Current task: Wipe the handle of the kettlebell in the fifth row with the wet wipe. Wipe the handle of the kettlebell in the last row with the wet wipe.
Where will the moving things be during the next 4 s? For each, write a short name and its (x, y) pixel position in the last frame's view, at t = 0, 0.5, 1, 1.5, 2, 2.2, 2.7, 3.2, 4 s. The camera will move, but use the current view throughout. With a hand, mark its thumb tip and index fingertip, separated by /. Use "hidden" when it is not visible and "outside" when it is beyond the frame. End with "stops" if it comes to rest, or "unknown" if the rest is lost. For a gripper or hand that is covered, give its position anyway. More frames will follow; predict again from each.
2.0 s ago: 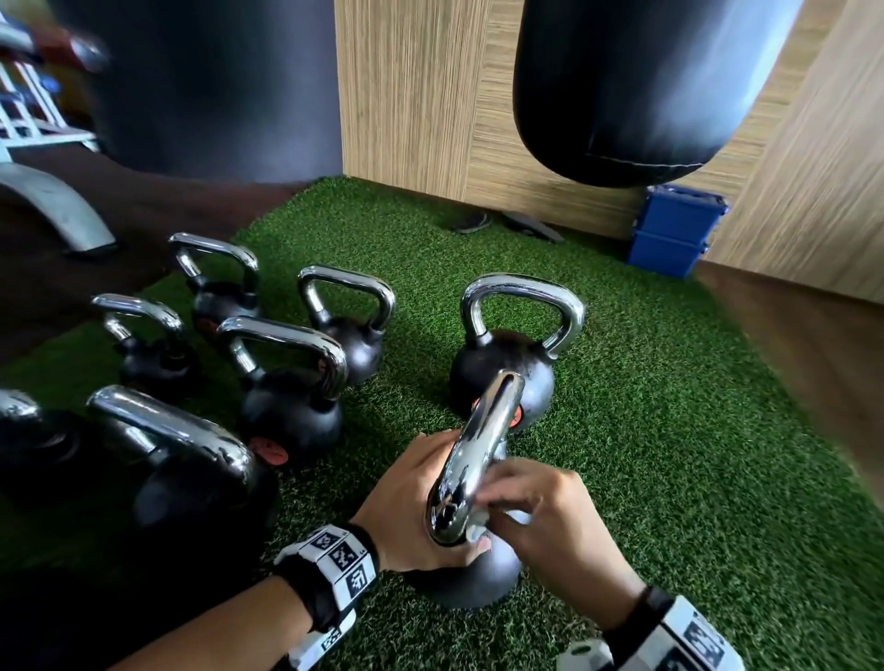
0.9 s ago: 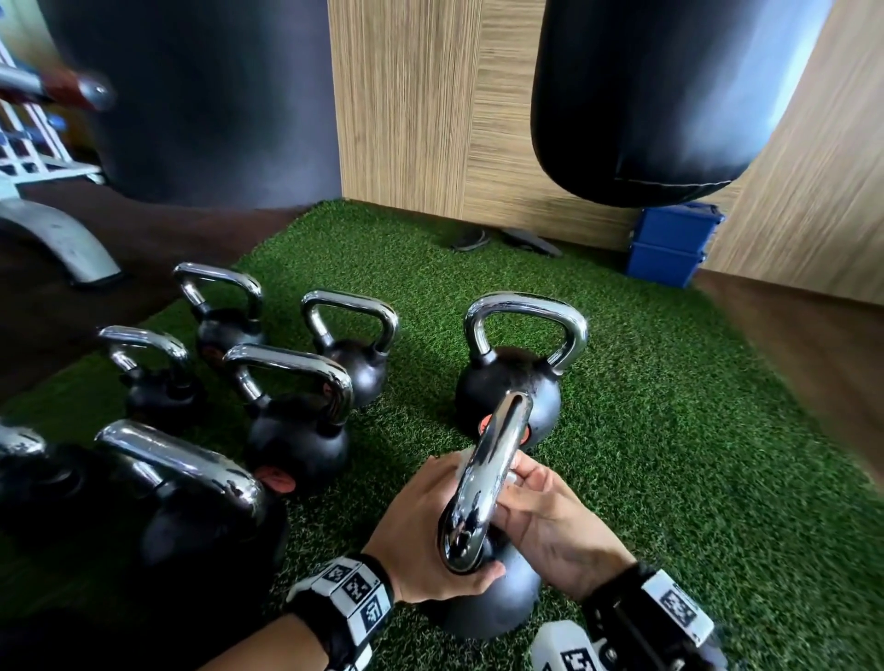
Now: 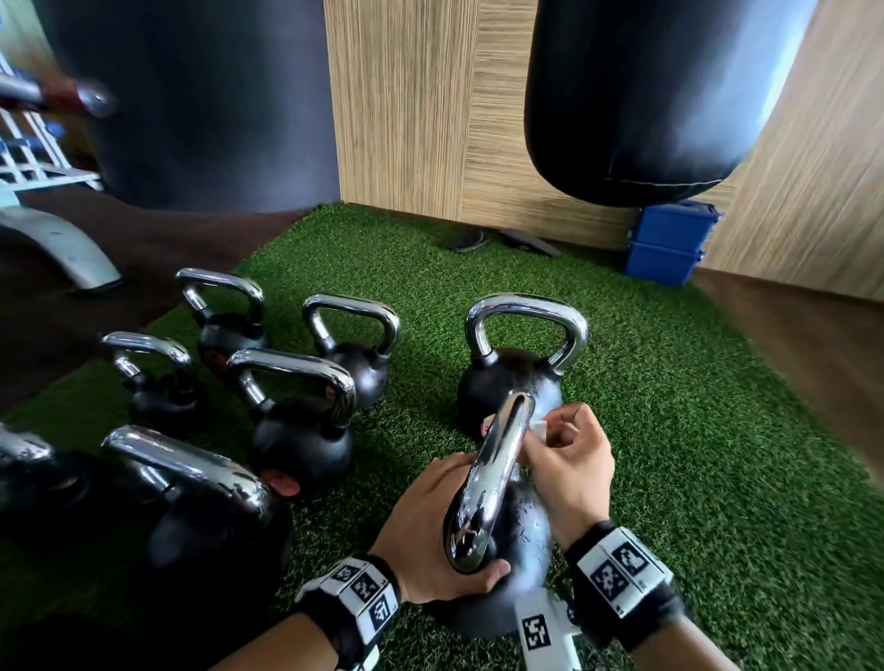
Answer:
white wet wipe: (537, 430) (529, 434) (543, 413) (577, 453) (599, 481) (642, 413) (585, 316) (552, 271) (555, 301)
black kettlebell with chrome handle: (486, 551) (486, 544) (478, 531) (481, 522) (485, 512) (491, 506) (491, 506) hidden hidden
left hand: (508, 564)/(490, 462) (507, 579)/(460, 426) (501, 541)/(528, 423) (437, 492)/(531, 405) (435, 472)/(516, 414) (497, 383)/(526, 330) (479, 366)/(497, 352) (541, 388)/(546, 334) (552, 422)/(545, 362)
right hand: (527, 433)/(539, 428) (496, 426)/(535, 432) (526, 420)/(500, 384) (579, 452)/(573, 459) (601, 466)/(596, 484) (642, 404)/(636, 406) (578, 322)/(585, 297) (549, 279)/(545, 255) (549, 294)/(551, 298)

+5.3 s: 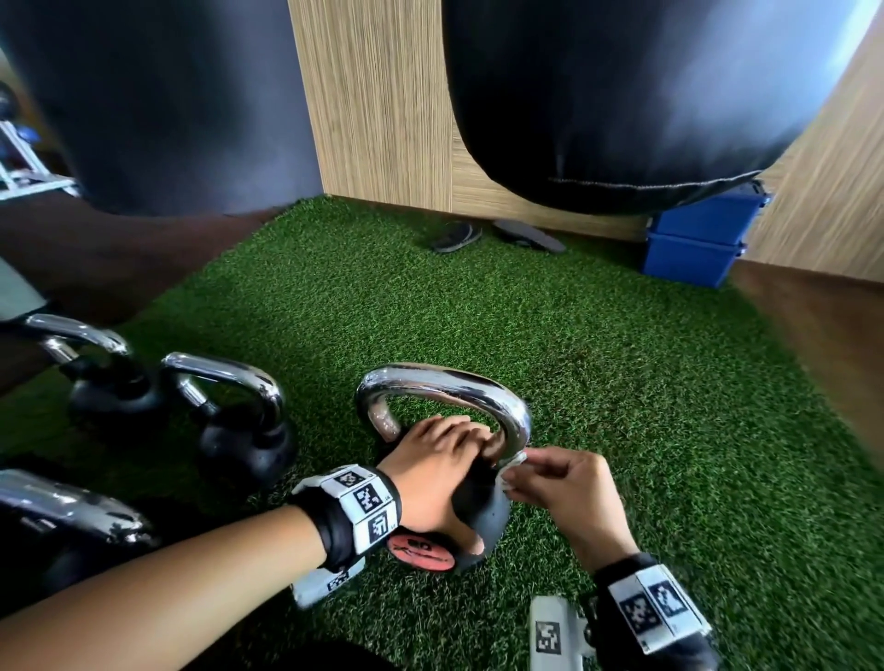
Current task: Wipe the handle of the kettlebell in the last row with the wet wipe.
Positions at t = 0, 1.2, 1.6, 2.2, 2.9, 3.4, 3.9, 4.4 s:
white wet wipe: (512, 463) (443, 369) (410, 367) (358, 393) (374, 441) (407, 390) (435, 345) (430, 347)
black kettlebell with chrome handle: (445, 481) (443, 479) (440, 477) (440, 476) (440, 478) (427, 475) stops
left hand: (486, 550)/(476, 433) (445, 363)/(444, 334) (405, 364)/(406, 338) (347, 401)/(368, 395) (378, 424)/(378, 437) (421, 374)/(419, 400) (435, 361)/(416, 389) (417, 358)/(432, 354)
right hand: (505, 475)/(507, 466) (476, 472)/(528, 384) (461, 456)/(474, 451) (462, 459)/(473, 442) (460, 482)/(474, 452) (467, 500)/(428, 469) (456, 423)/(461, 415) (458, 423)/(462, 414)

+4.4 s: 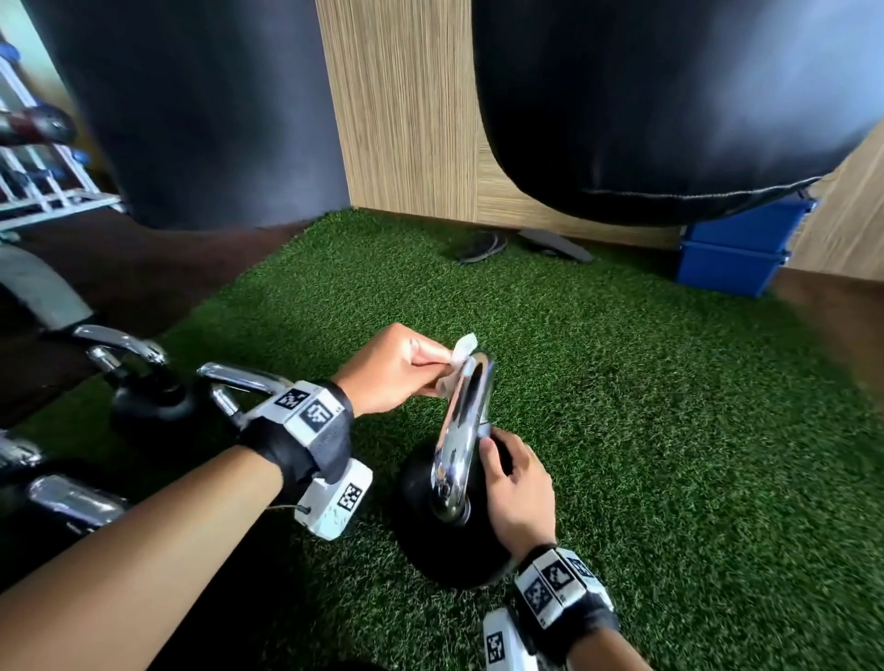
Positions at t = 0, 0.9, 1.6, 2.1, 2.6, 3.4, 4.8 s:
white wet wipe: (459, 360) (426, 468) (421, 526) (447, 401) (519, 400) (492, 380) (466, 516)
left hand: (445, 371)/(461, 367) (415, 469)/(422, 464) (417, 510)/(435, 501) (431, 404)/(447, 385) (395, 446)/(438, 391) (459, 557)/(472, 439) (457, 562)/(485, 446)
right hand: (486, 438)/(490, 429) (486, 440)/(487, 430) (479, 440)/(487, 431) (448, 433)/(454, 363) (523, 404)/(528, 387) (493, 390)/(495, 366) (468, 519)/(464, 493)

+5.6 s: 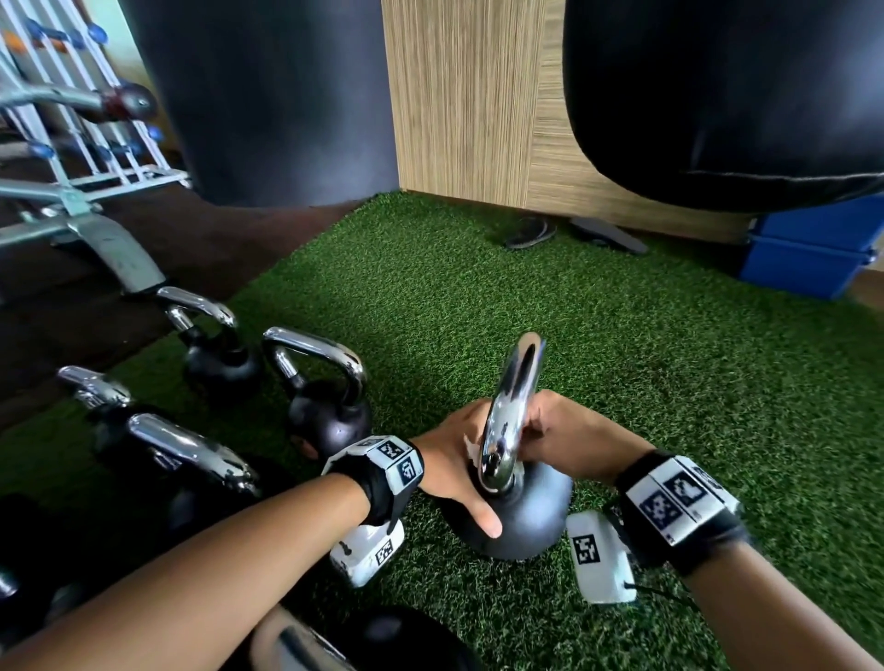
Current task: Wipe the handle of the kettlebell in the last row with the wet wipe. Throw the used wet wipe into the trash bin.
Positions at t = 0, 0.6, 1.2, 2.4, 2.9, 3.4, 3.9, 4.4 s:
white wet wipe: (474, 450) (476, 418) (543, 374) (567, 365) (579, 383) (593, 404) (598, 389) hidden
black kettlebell with chrome handle: (508, 468) (506, 467) (508, 465) (508, 471) (508, 470) (510, 473) (497, 439) (520, 420)
left hand: (495, 529)/(508, 410) (491, 524)/(510, 448) (495, 531)/(510, 414) (516, 450)/(501, 363) (516, 452)/(518, 400) (463, 405)/(527, 352) (436, 366)/(466, 340) unknown
right hand: (503, 450)/(495, 453) (501, 427)/(482, 407) (506, 386)/(524, 377) (568, 353)/(561, 360) (545, 349)/(522, 348) (583, 415)/(591, 422) (613, 389)/(605, 387) unknown

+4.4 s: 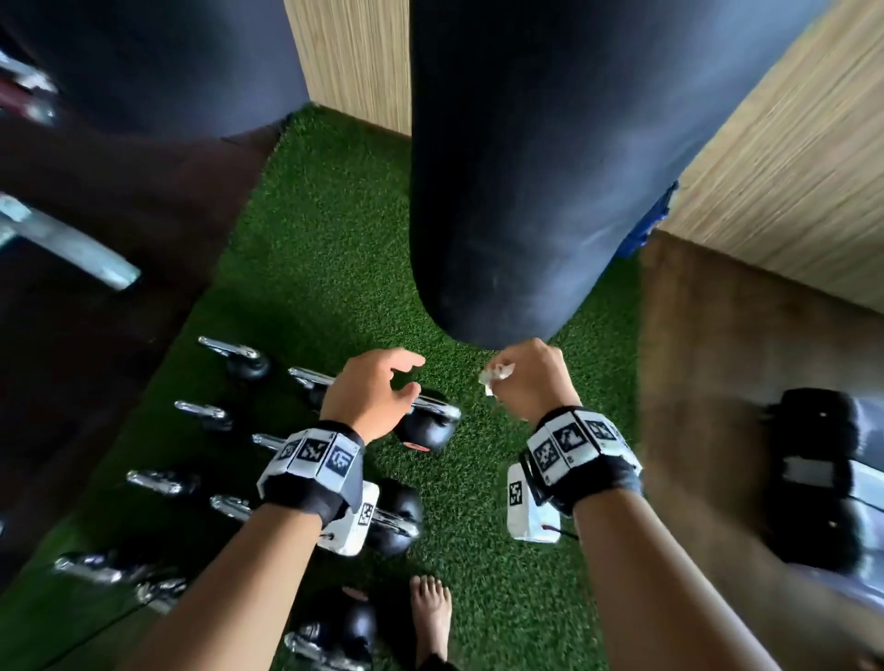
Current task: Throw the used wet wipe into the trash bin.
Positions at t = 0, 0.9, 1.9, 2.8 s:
white wet wipe: (493, 376) hidden hidden outside
left hand: (415, 384)/(423, 361) outside unknown

